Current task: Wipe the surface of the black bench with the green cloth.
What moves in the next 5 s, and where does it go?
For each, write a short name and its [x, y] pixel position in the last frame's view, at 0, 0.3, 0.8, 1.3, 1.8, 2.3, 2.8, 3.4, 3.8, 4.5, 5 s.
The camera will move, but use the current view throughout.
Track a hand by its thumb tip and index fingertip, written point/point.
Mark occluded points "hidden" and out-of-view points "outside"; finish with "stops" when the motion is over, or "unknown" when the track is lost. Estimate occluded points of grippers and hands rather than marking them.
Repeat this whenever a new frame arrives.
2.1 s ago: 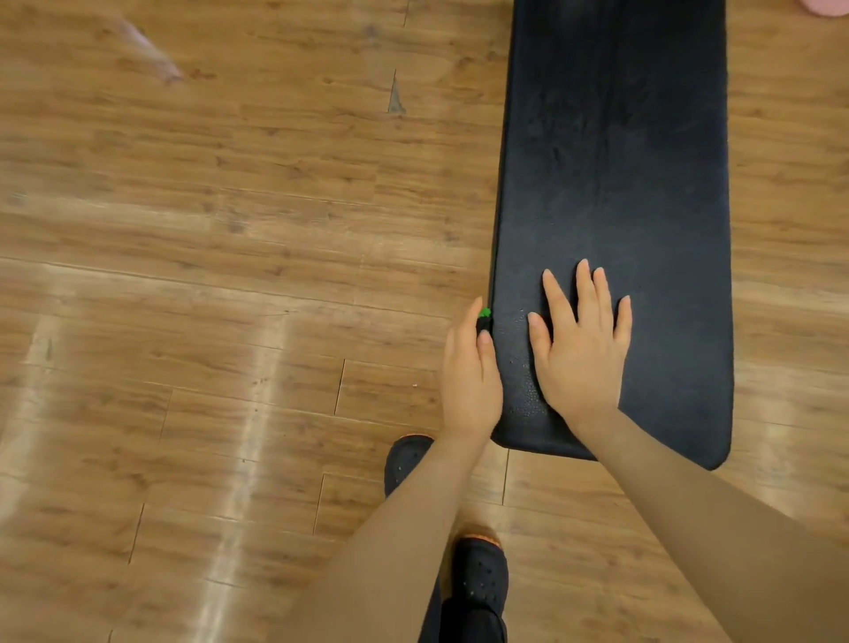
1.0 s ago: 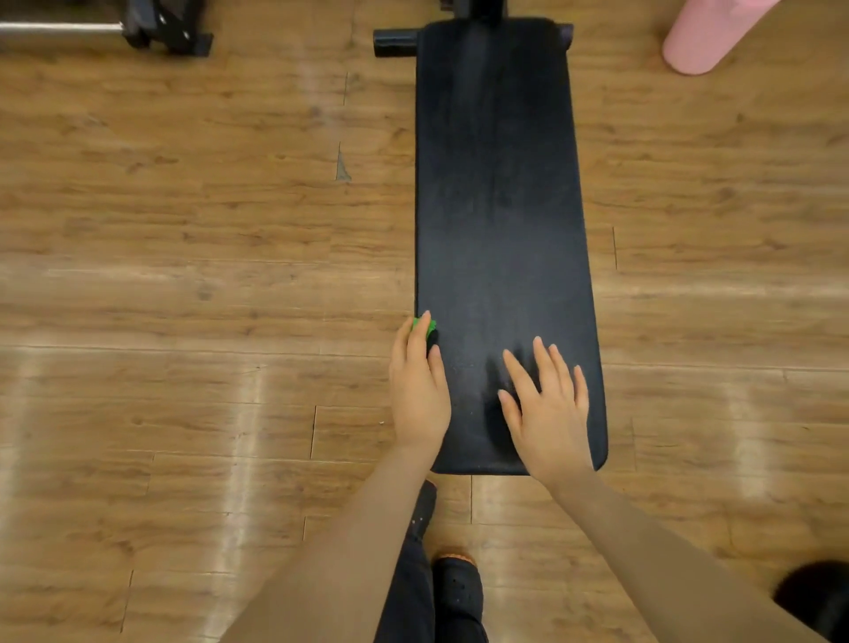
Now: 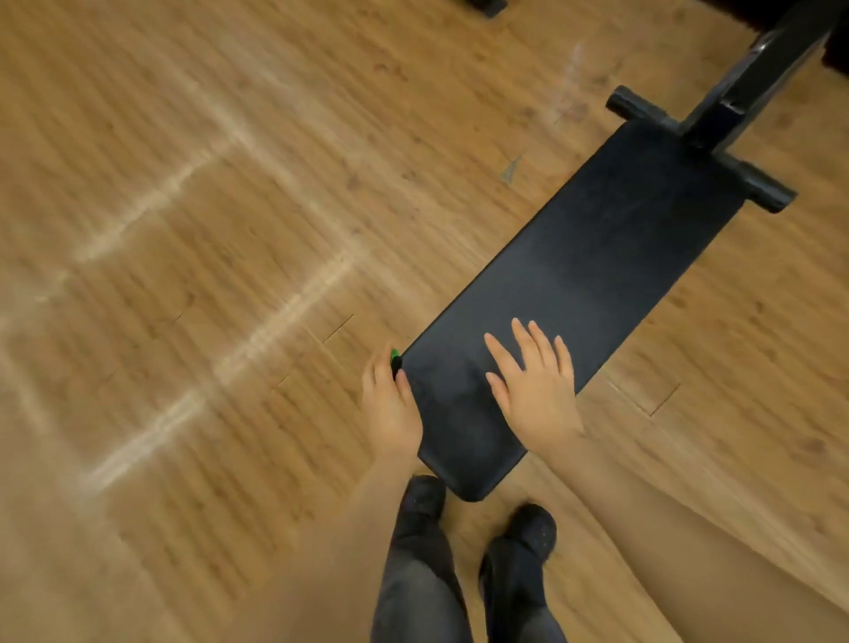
green cloth: [394, 357] [361, 388] [367, 389] [388, 441] [397, 445] [407, 449] [416, 462] [411, 444] [427, 409] [420, 422] [504, 352]
left hand: [397, 368]/[384, 342] [364, 398]/[349, 378] [371, 398]/[359, 379] [404, 439]/[381, 423] [405, 442]/[382, 429] [412, 455]/[392, 442] [423, 470]/[401, 460] [423, 449]/[391, 441] [447, 406]/[414, 395] [368, 429]/[345, 411] [432, 347]/[421, 322]
right hand: [493, 374]/[497, 336] [451, 382]/[449, 350] [425, 402]/[416, 374] [425, 400]/[415, 372] [426, 400]/[415, 372] [443, 417]/[429, 388] [451, 420]/[434, 392] [479, 409]/[463, 378] [499, 400]/[487, 370] [421, 458]/[411, 411] [495, 364]/[498, 328]

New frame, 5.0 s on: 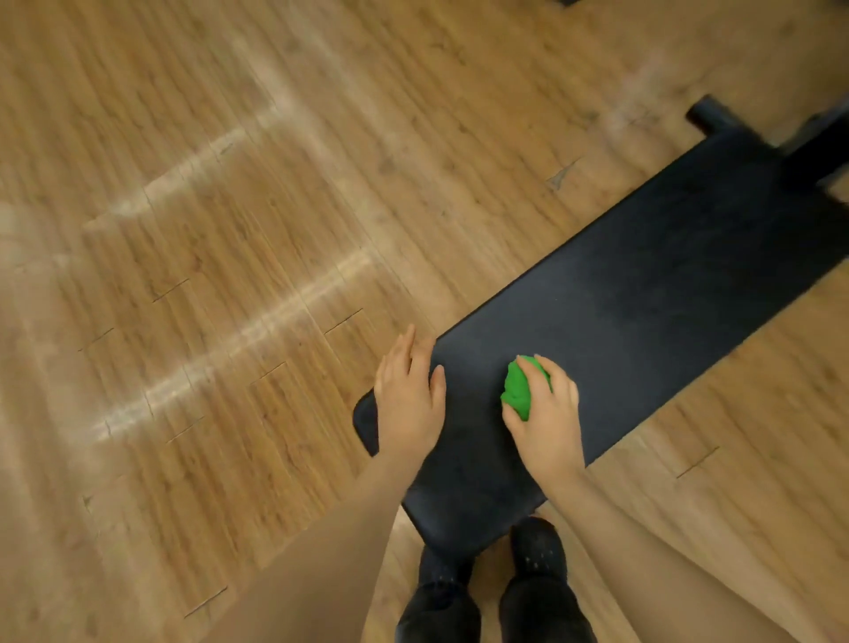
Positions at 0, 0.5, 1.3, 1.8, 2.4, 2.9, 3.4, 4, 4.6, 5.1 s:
green cloth: [521, 386] [810, 286] outside outside [840, 261] [835, 271] [772, 326] [760, 331] [744, 343] [746, 339]
left hand: [434, 365]/[426, 332] [737, 223]/[751, 194] [800, 232]/[808, 208] [798, 232]/[808, 208] [799, 233]/[808, 208] [800, 232]/[808, 208] [803, 232]/[810, 208] [780, 251]/[790, 233] [719, 301]/[736, 281] [719, 301]/[737, 281]
right hand: [508, 399]/[519, 355] [789, 292]/[837, 257] outside outside outside/[847, 242] outside/[848, 256] [777, 314]/[790, 304] [769, 321]/[775, 312] [749, 333]/[762, 324] [756, 332]/[763, 322]

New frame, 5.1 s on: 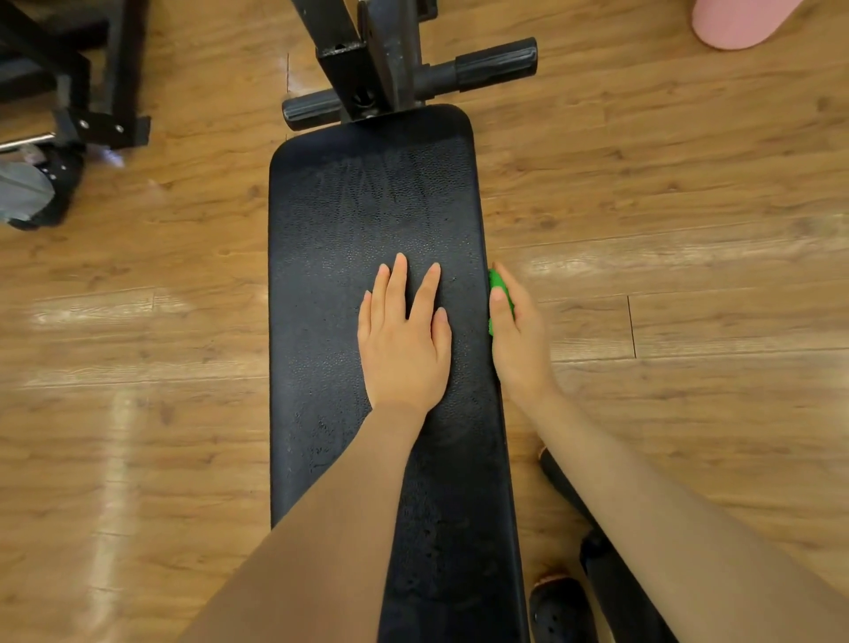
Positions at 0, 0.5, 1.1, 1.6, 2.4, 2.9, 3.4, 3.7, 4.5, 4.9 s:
green cloth: [499, 297] [508, 354] [513, 422] [521, 510] [528, 590] [530, 582] outside outside outside outside
left hand: [434, 308]/[428, 269] [439, 393]/[433, 349] [446, 455]/[433, 406] [446, 455]/[432, 405] [443, 559]/[432, 503] [443, 561]/[430, 504] [454, 621]/[438, 562] [453, 621]/[439, 564] outside outside
right hand: [494, 288]/[493, 264] [498, 347]/[503, 314] [503, 415]/[511, 369] [511, 503]/[521, 460] [518, 582]/[521, 538] [524, 579]/[522, 532] outside/[531, 600] outside/[530, 598] outside outside

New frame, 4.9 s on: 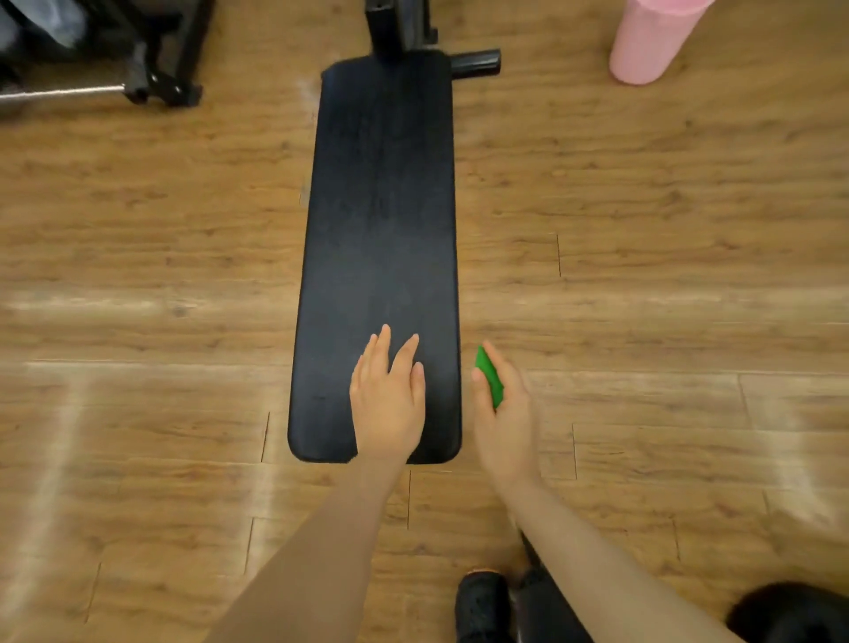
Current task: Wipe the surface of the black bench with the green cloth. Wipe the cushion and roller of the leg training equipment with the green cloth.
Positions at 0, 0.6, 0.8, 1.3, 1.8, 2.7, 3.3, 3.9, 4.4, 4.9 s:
green cloth: [488, 377] outside outside outside outside outside outside outside outside outside
left hand: [412, 362]/[408, 335] outside outside outside outside outside stops
right hand: [477, 370]/[483, 340] outside outside outside outside outside outside outside outside outside

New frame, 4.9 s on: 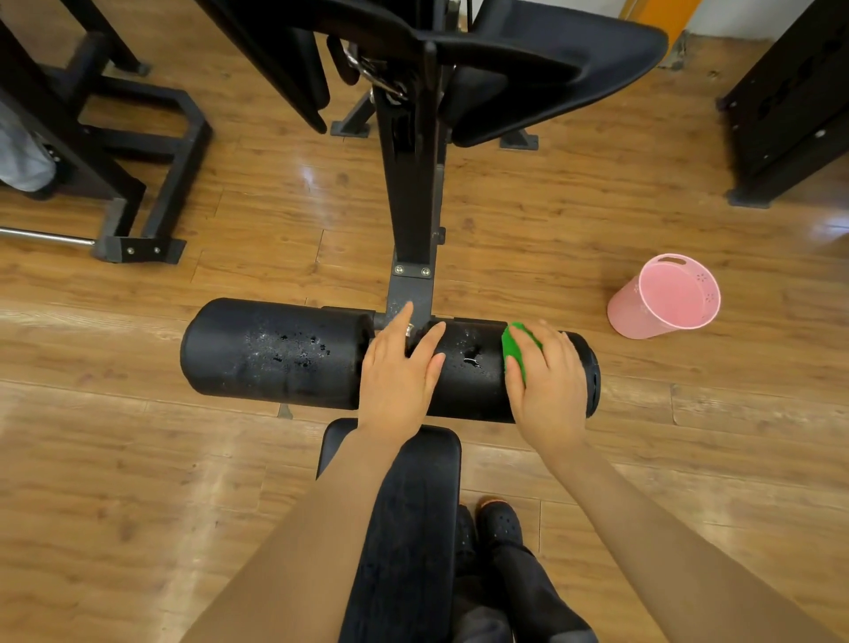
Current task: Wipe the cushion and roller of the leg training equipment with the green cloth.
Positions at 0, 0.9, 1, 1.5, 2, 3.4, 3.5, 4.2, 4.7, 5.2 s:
green cloth: [515, 346] [518, 348] [549, 348] [491, 327] [453, 317] [447, 353] [486, 358] [490, 365] [325, 328] [324, 342]
left hand: [434, 352]/[431, 327] [467, 390]/[453, 332] [466, 390]/[452, 333] [460, 386]/[449, 335] [363, 345]/[354, 322] [360, 342]/[354, 319] [360, 342]/[354, 318] [363, 342]/[356, 317] [270, 351]/[265, 324] [281, 342]/[283, 311]
right hand: [514, 354]/[516, 328] [516, 361]/[519, 332] [549, 356]/[552, 332] [490, 318]/[486, 309] [444, 309]/[441, 308] [440, 375]/[447, 334] [475, 376]/[486, 335] [484, 384]/[491, 344] [315, 347]/[322, 310] [368, 331]/[363, 291]

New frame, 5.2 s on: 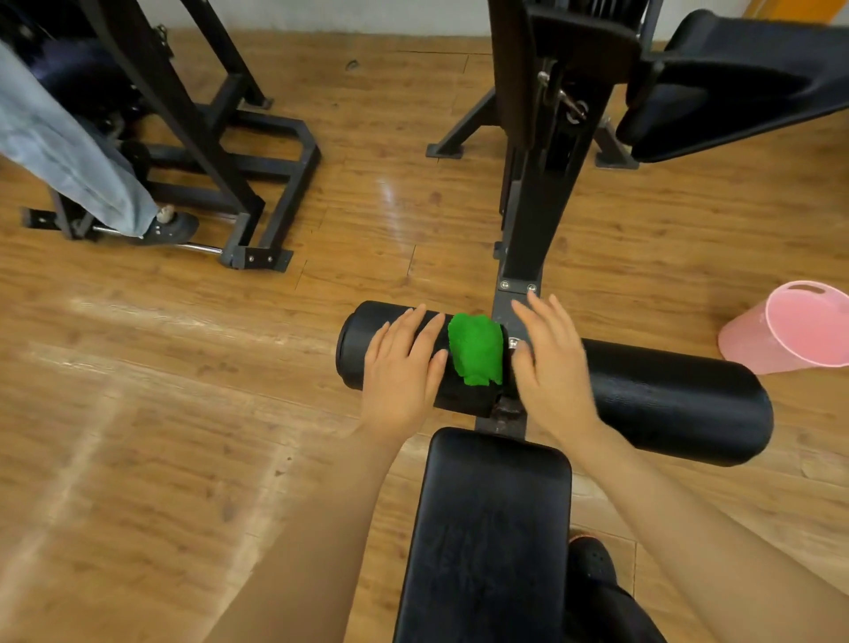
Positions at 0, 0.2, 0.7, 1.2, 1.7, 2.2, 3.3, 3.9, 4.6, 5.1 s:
green cloth: [475, 349] [487, 343] [448, 319] [415, 317] [451, 335] [454, 342] [389, 334] [368, 347] [406, 340] [402, 337]
left hand: [438, 345]/[435, 317] [507, 349]/[497, 311] [468, 327]/[460, 308] [436, 328]/[432, 313] [457, 358]/[461, 328] [474, 363]/[476, 333] [409, 348]/[405, 322] [389, 363]/[382, 334] [419, 363]/[419, 328] [412, 361]/[414, 328]
right hand: [522, 340]/[515, 301] [565, 357]/[564, 341] [557, 357]/[563, 349] [559, 357]/[561, 349] [561, 350]/[559, 350] [560, 346]/[558, 348] [550, 326]/[566, 356] [550, 322]/[565, 354] [554, 357]/[561, 348] [467, 377]/[493, 296]

